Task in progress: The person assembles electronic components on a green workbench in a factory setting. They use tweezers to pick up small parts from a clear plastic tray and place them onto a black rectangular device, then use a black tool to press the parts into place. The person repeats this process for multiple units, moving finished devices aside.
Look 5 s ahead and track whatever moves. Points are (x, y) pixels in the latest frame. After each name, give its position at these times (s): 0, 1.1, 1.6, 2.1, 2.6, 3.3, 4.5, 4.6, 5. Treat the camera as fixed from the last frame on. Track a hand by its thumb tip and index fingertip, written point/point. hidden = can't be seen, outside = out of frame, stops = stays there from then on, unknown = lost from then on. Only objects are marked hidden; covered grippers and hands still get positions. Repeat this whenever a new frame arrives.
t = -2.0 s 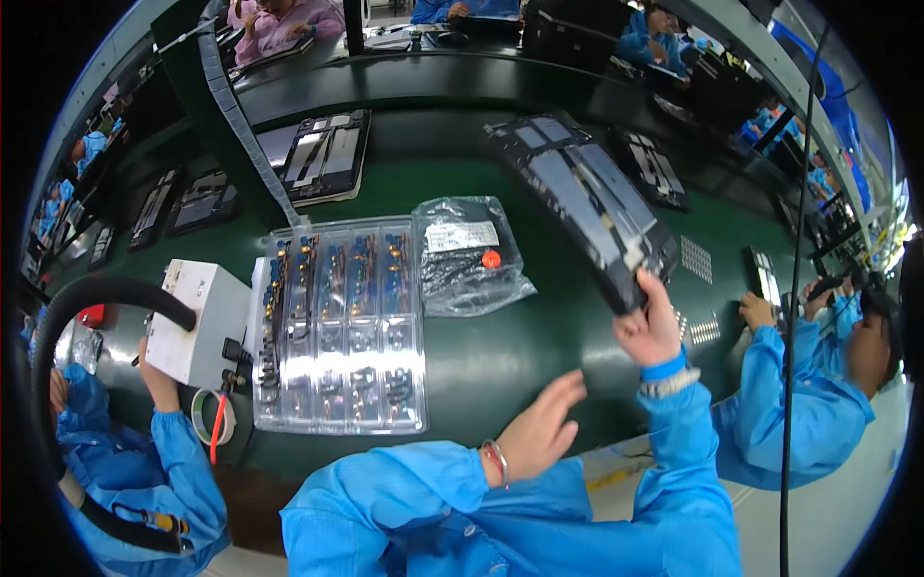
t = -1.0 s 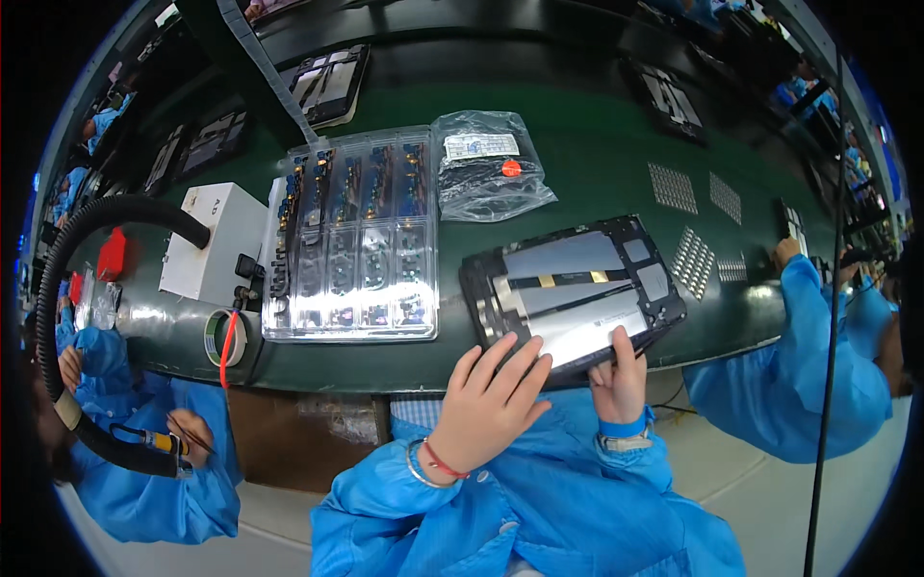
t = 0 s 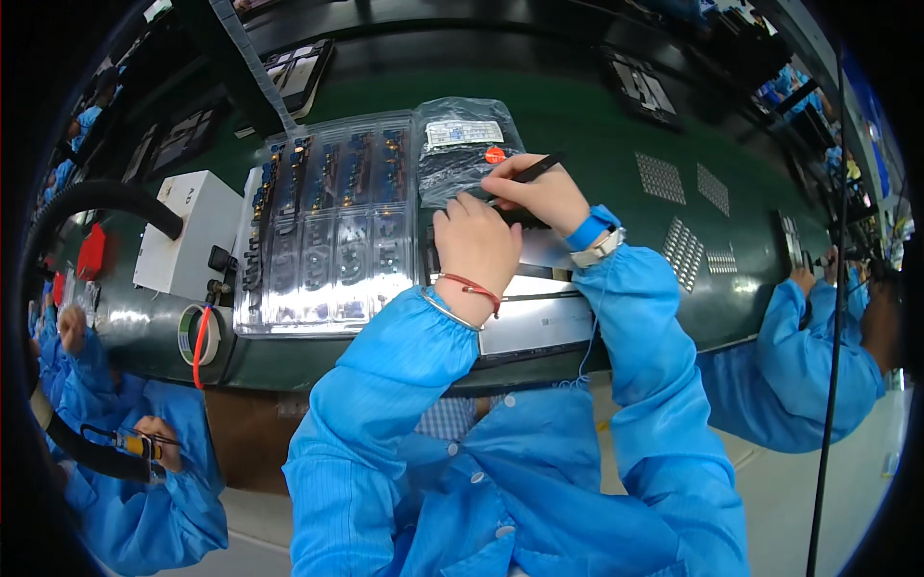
black tweezers: (531, 172) (520, 178) (525, 175) (524, 177) (518, 182) (597, 385) (360, 428) (540, 335) (581, 213)
left hand: (509, 234)/(481, 219) (513, 241)/(484, 214) (512, 241)/(486, 214) (512, 242)/(484, 211) (512, 242)/(485, 211) (477, 304)/(465, 253) (243, 437)/(243, 405) (314, 427)/(321, 397) (523, 252)/(520, 222)
right hand: (489, 184)/(492, 180) (500, 190)/(495, 175) (504, 189)/(498, 175) (502, 193)/(496, 176) (499, 194)/(492, 182) (563, 407)/(555, 374) (336, 460)/(318, 442) (482, 367)/(463, 349) (554, 222)/(550, 211)

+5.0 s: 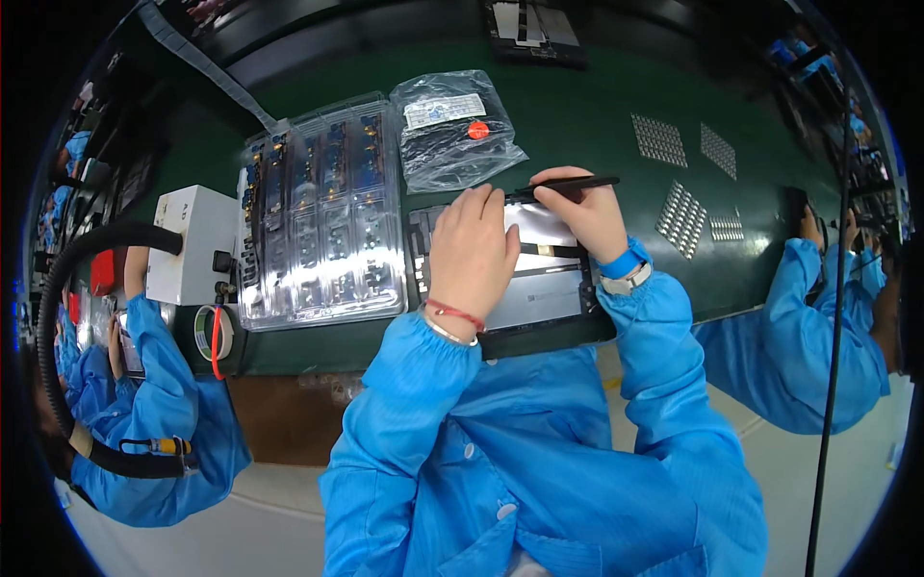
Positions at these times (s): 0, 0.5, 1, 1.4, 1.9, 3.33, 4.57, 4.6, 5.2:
black tweezers: (569, 183) (564, 202) (581, 193) (573, 188) (565, 194) (575, 212) (636, 345) (634, 344) (616, 350)
left hand: (507, 228)/(502, 197) (505, 218)/(503, 193) (503, 218)/(503, 193) (504, 234)/(506, 207) (504, 230)/(506, 207) (509, 230)/(502, 196) (436, 380)/(426, 357) (436, 378)/(424, 358) (271, 162)/(269, 158)
right hand: (539, 194)/(536, 182) (536, 206)/(534, 192) (548, 195)/(545, 182) (550, 196)/(543, 180) (543, 200)/(536, 188) (544, 217)/(540, 202) (618, 329)/(635, 287) (613, 332)/(634, 286) (605, 320)/(612, 288)

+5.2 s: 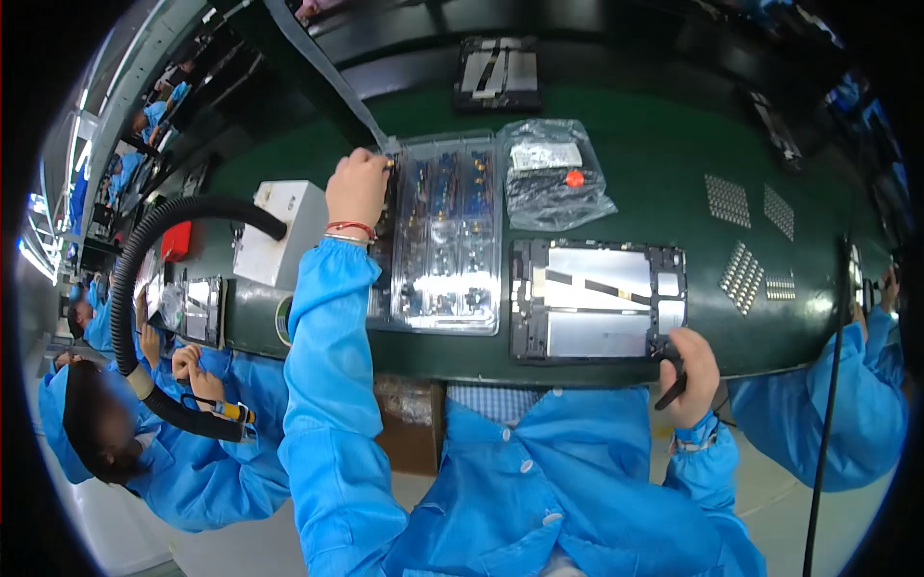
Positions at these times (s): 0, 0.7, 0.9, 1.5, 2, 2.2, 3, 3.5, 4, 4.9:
black tweezers: (673, 389) (617, 361) (599, 352) (590, 407) (549, 446) (548, 453) (579, 428) (610, 406) (595, 419) (634, 407)
thin black flex cable: hidden hidden (543, 349) (570, 338) (540, 376) (380, 405) (533, 396) (572, 352) (539, 357) (578, 365)
left hand: (383, 175)/(382, 171) (424, 303)/(421, 292) (518, 377)/(527, 376) (550, 367)/(559, 350) (506, 397)/(516, 392) (393, 389)/(391, 385) (502, 372)/(503, 350) (535, 367)/(533, 345) (525, 365)/(520, 356) (440, 253)/(443, 247)
right hand: (667, 362)/(676, 334) (572, 368)/(555, 354) (551, 349)/(538, 332) (566, 379)/(568, 356) (542, 419)/(536, 402) (538, 433)/(532, 417) (542, 428)/(535, 411) (560, 390)/(558, 356) (539, 390)/(542, 368) (586, 380)/(588, 364)

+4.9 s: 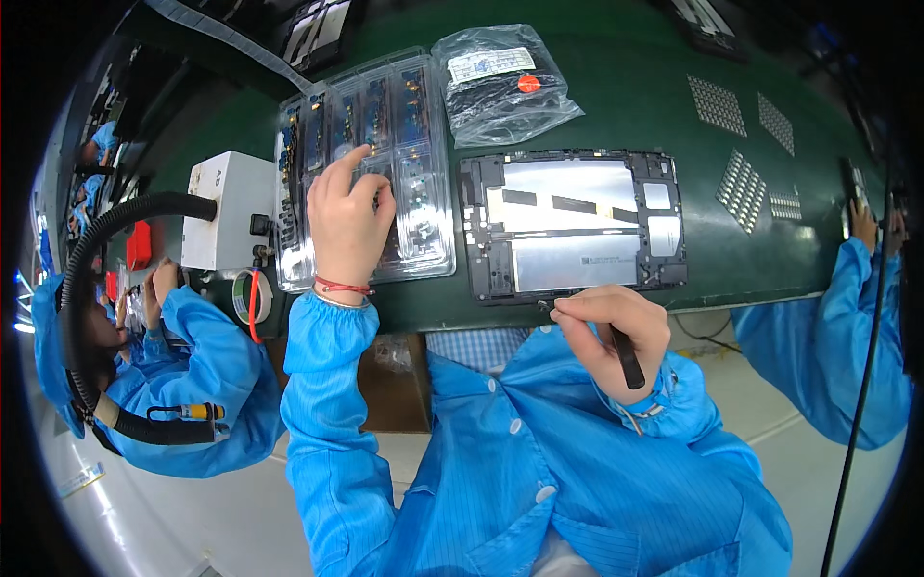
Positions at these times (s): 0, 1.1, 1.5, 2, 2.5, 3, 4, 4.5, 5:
black tweezers: (625, 355) (587, 194) (587, 198) (604, 201) (696, 175) (717, 183) (676, 179) (693, 180) (600, 178)
thin black flex cable: (549, 304) (571, 159) (571, 160) (591, 165) (622, 171) (618, 169) (620, 171) (633, 172) hidden
left hand: (378, 191)/(379, 184) (561, 170)/(539, 115) (561, 172)/(540, 113) (562, 175)/(570, 119) (554, 187)/(578, 146) (563, 200)/(576, 168) (568, 191)/(575, 189) (583, 188)/(593, 181) (566, 325)/(597, 305)
right hand: (563, 323)/(561, 303) (600, 182)/(586, 162) (600, 181)/(585, 161) (616, 183)/(603, 156) (672, 166)/(676, 159) (676, 162)/(676, 146) (670, 180)/(669, 158) (682, 170)/(689, 144) (611, 177)/(586, 148)

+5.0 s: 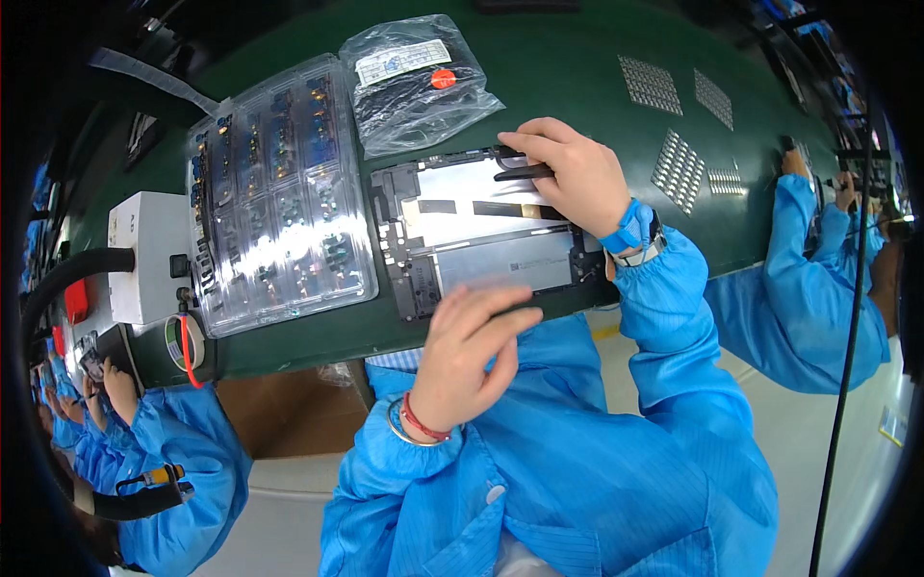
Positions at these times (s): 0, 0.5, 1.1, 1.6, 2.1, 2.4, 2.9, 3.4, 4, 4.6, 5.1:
black tablet assembly with silver back panels: (488, 231) (488, 231) (488, 231) (496, 242) (595, 284) (546, 302) (487, 211) (499, 237) stops
black tweezers: (524, 173) (503, 198) (518, 184) (521, 189) (541, 172) (555, 159) (585, 136) (531, 184) (534, 197) (545, 190) (625, 227)
left hand: (501, 335)/(531, 311) (499, 353)/(522, 320) (483, 331)/(506, 304) (526, 302)/(531, 277) (577, 362)/(636, 336) (568, 367)/(622, 359) (569, 314)/(560, 275) (576, 361)/(589, 346) (508, 218)/(507, 176) (471, 323)/(464, 274) (425, 335)/(387, 292)
right hand: (536, 171)/(507, 143) (537, 181)/(500, 150) (539, 176)/(502, 152) (531, 190)/(510, 164) (596, 217)/(598, 152) (575, 238)/(580, 168) (600, 151)/(549, 102) (545, 178)/(505, 161) (537, 178)/(510, 165) (548, 180)/(510, 156) (619, 235)/(618, 201)

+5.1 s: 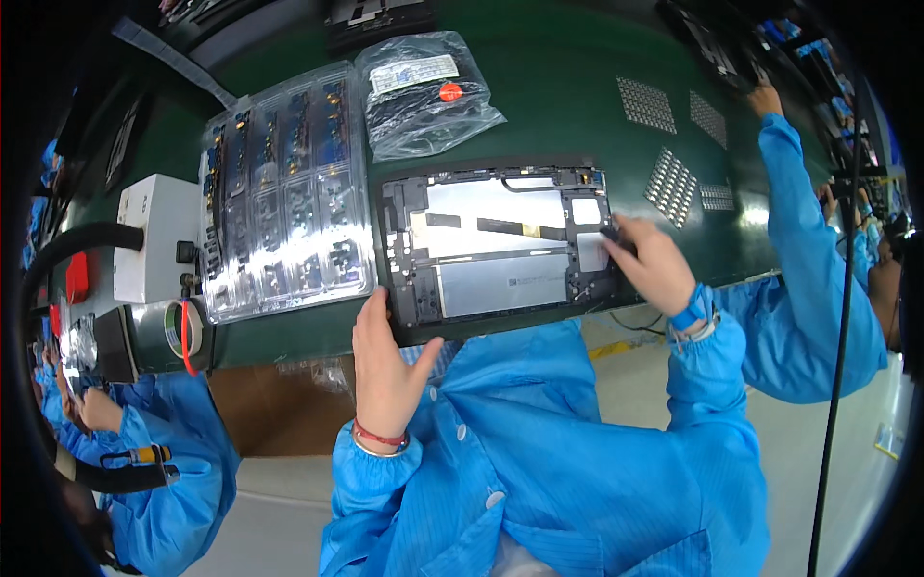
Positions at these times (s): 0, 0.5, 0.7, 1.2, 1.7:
black tablet assembly with silver back panels: (498, 245) (534, 243) (559, 141) outside (491, 14)
black tweezers: (618, 238) (696, 196) (726, 180) (615, 1) (573, 12)
left hand: (421, 336)/(387, 290) (444, 340)/(413, 298) (405, 317)/(378, 275) (338, 328)/(343, 301) (344, 325)/(351, 303)
right hand: (612, 246)/(612, 213) (649, 263)/(650, 227) (679, 173)/(672, 153) (588, 5)/(592, 12) (557, 22)/(566, 27)

